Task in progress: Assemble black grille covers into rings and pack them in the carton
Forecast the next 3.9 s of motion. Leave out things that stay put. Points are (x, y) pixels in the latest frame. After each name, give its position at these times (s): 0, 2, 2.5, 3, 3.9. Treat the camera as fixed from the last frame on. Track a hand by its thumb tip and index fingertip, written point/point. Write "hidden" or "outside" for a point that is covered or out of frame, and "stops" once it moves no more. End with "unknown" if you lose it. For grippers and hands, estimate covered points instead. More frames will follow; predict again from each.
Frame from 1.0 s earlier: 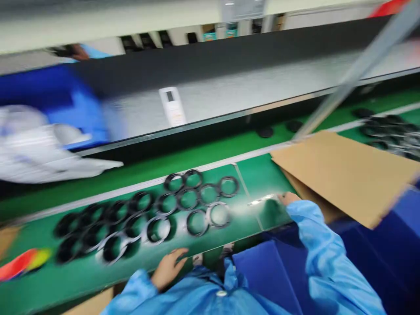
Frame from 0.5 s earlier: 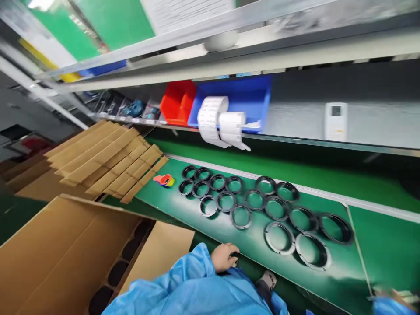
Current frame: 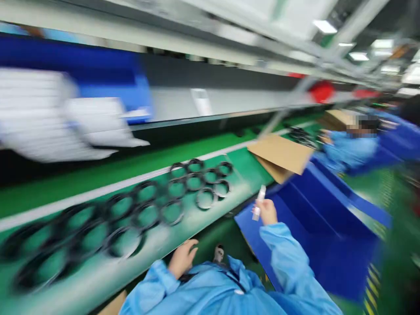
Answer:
blue corrugated plastic box: (315, 229) hidden outside (381, 266) (379, 264)
small utility knife: hidden outside outside (400, 270) (359, 251)

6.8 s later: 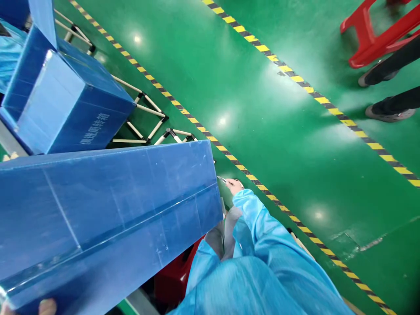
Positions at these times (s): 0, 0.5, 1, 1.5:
small utility knife: (224, 180) (226, 185) (237, 192) outside
right hand: (226, 184)/(223, 181) (226, 188)/(223, 188) (233, 195)/(235, 198) outside

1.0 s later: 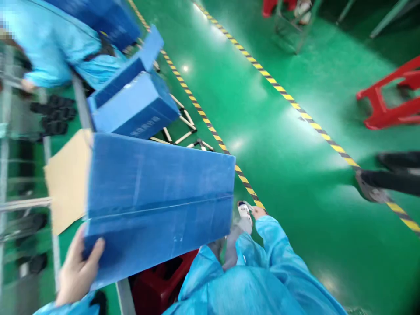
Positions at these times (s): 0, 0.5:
small utility knife: (251, 207) (85, 209)
right hand: (247, 209)/(248, 213) (81, 210)/(90, 208)

